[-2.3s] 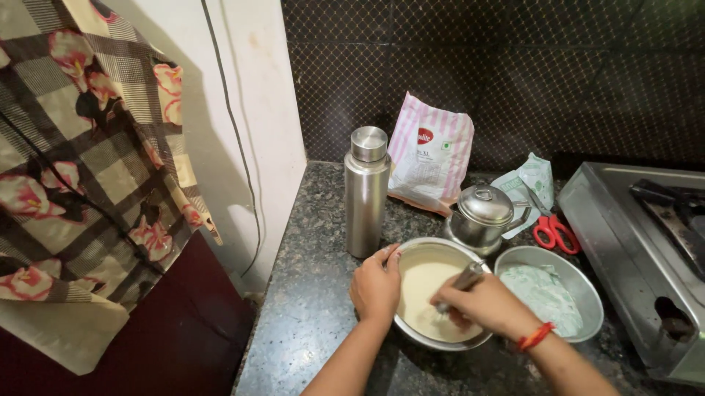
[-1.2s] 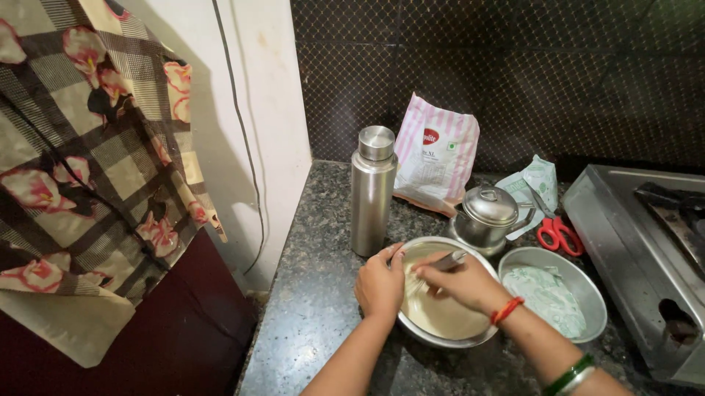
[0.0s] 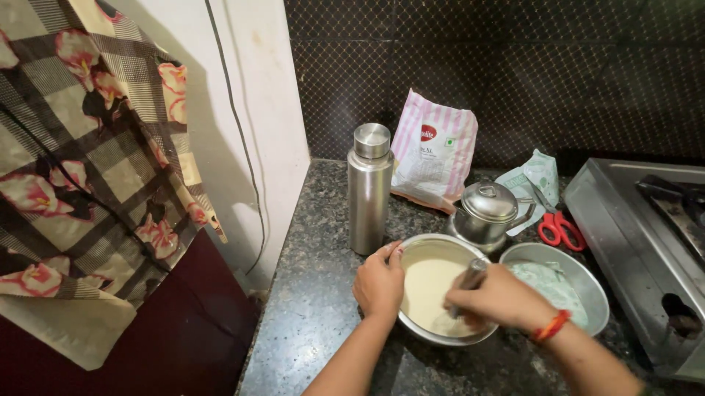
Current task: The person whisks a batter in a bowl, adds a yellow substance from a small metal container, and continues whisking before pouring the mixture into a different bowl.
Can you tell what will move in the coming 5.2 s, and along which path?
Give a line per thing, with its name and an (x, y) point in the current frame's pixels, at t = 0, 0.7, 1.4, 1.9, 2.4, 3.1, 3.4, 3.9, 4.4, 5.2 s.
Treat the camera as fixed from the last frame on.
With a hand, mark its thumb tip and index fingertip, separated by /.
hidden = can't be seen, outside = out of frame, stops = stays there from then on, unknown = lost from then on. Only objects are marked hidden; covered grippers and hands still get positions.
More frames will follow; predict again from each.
steel wire whisk: (465, 293) (439, 289) (435, 283) (475, 288) (453, 254) (446, 254) (476, 290) (484, 264) (454, 268) (481, 263)
left hand: (397, 248)/(397, 243) (398, 249)/(397, 243) (398, 248)/(397, 244) (398, 248)/(397, 244) (396, 248)/(396, 243) (396, 247)/(395, 244) (397, 249)/(395, 245) (400, 242)/(393, 240) (398, 234)/(399, 232) (394, 237)/(394, 235)
right hand: (446, 294)/(456, 306) (424, 290)/(438, 299) (422, 285)/(428, 296) (464, 286)/(482, 299) (440, 251)/(448, 253) (438, 252)/(441, 253) (462, 290)/(470, 301) (478, 259)/(480, 262) (455, 254)/(437, 264) (474, 260)/(469, 262)

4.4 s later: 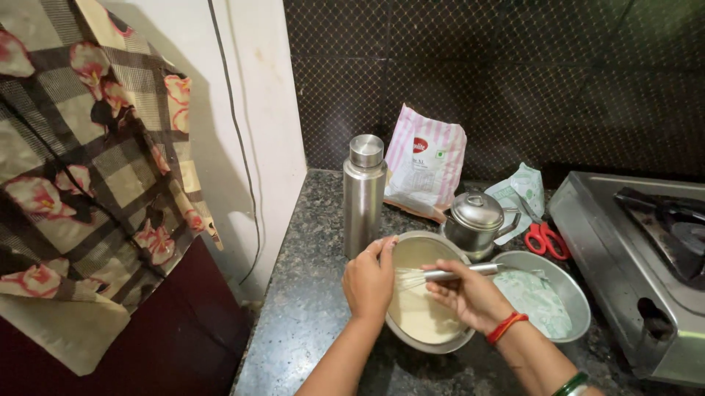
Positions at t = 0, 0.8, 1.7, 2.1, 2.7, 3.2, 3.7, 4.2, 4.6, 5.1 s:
steel wire whisk: (443, 275) (468, 269) (463, 247) (466, 253) (436, 270) (466, 247) (466, 275) (426, 268) (410, 280) (411, 286)
left hand: (389, 240)/(391, 239) (385, 243)/(386, 241) (377, 244)/(377, 244) (379, 245)/(378, 244) (375, 246)/(375, 244) (372, 245)/(372, 244) (371, 245)/(372, 243) (369, 251)/(368, 254) stops
right hand: (444, 261)/(427, 270) (461, 266)/(457, 269) (476, 235)/(452, 241) (474, 238)/(452, 245) (441, 258)/(422, 263) (474, 232)/(451, 239) (452, 266)/(461, 269) (414, 268)/(416, 260) (395, 286)/(395, 290) (396, 288)/(403, 298)

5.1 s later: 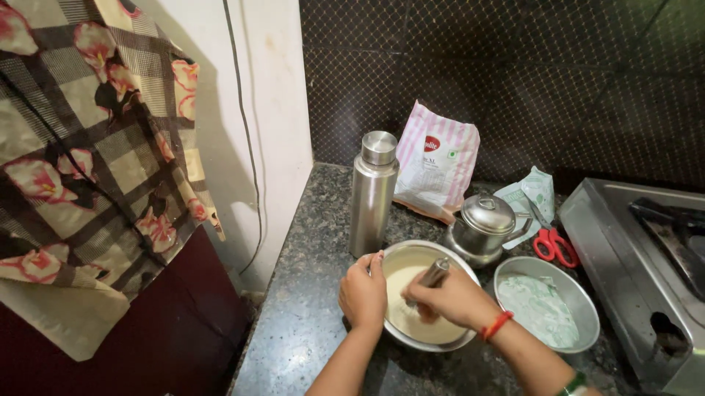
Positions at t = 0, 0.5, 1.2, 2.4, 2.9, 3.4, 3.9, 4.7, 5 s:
steel wire whisk: (422, 289) (433, 308) (439, 301) (431, 288) (427, 299) (438, 301) (445, 302) (420, 287) (462, 287)
left hand: (378, 253)/(376, 256) (379, 256)/(375, 258) (382, 255)/(379, 259) (388, 257)/(382, 259) stops
right hand: (407, 291)/(413, 302) (422, 313)/(435, 323) (426, 299)/(424, 306) (420, 292)/(422, 296) (417, 302)/(419, 310) (431, 308)/(440, 316) (437, 303)/(455, 315) (408, 293)/(425, 307) (450, 288)/(468, 288)

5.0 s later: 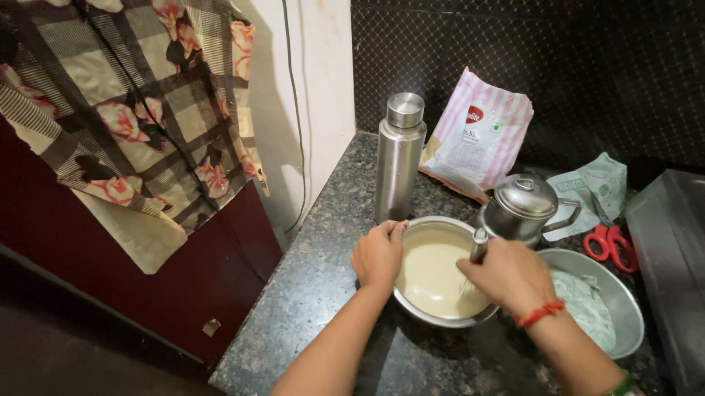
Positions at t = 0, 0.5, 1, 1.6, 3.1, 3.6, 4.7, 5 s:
steel wire whisk: (475, 262) (465, 243) (446, 242) (443, 243) (502, 223) (503, 222) (435, 249) (494, 256)
right hand: (461, 261)/(482, 265) (448, 242)/(456, 239) (433, 245)/(430, 245) (432, 247)/(430, 244) (510, 210)/(484, 221) (500, 211)/(488, 217) (426, 254)/(426, 267) (476, 248)/(494, 260)

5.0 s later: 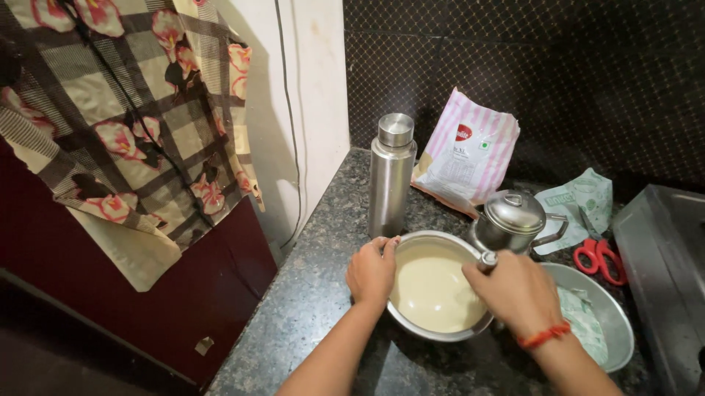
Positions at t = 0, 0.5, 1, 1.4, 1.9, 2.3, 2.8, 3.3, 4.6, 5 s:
steel wire whisk: (483, 273) (458, 262) (434, 261) (441, 293) (469, 299) (439, 264) (426, 271) (430, 299) (444, 286) (485, 270)
right hand: (465, 265)/(483, 277) (445, 256)/(452, 261) (423, 257)/(430, 268) (428, 287)/(439, 303) (457, 294)/(464, 299) (434, 264)/(436, 262) (416, 271)/(414, 278) (421, 298)/(426, 304) (431, 278)/(436, 292) (471, 263)/(482, 269)

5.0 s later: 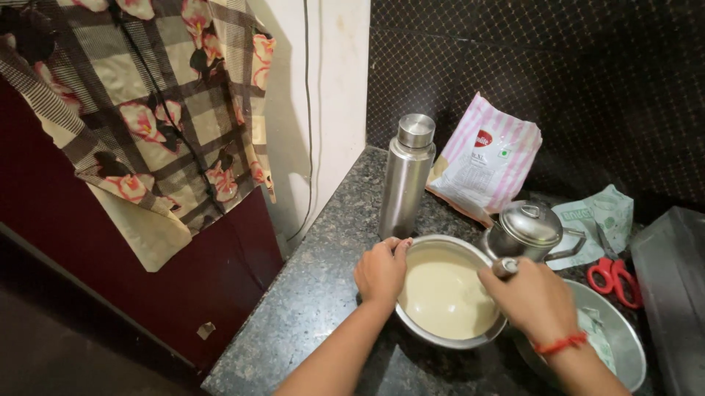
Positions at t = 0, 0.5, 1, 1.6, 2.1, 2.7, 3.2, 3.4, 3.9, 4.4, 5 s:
steel wire whisk: (495, 278) (459, 252) (433, 264) (453, 274) (500, 247) (517, 241) (482, 269) (459, 289) (462, 283) (461, 289) (467, 293)
right hand: (481, 270)/(491, 277) (447, 249)/(452, 256) (423, 261)/(428, 268) (452, 263)/(441, 270) (520, 233)/(495, 236) (538, 226)/(510, 232) (484, 263)/(472, 263) (473, 269)/(453, 276) (481, 269)/(454, 279) (483, 269)/(462, 276) (486, 272)/(463, 280)

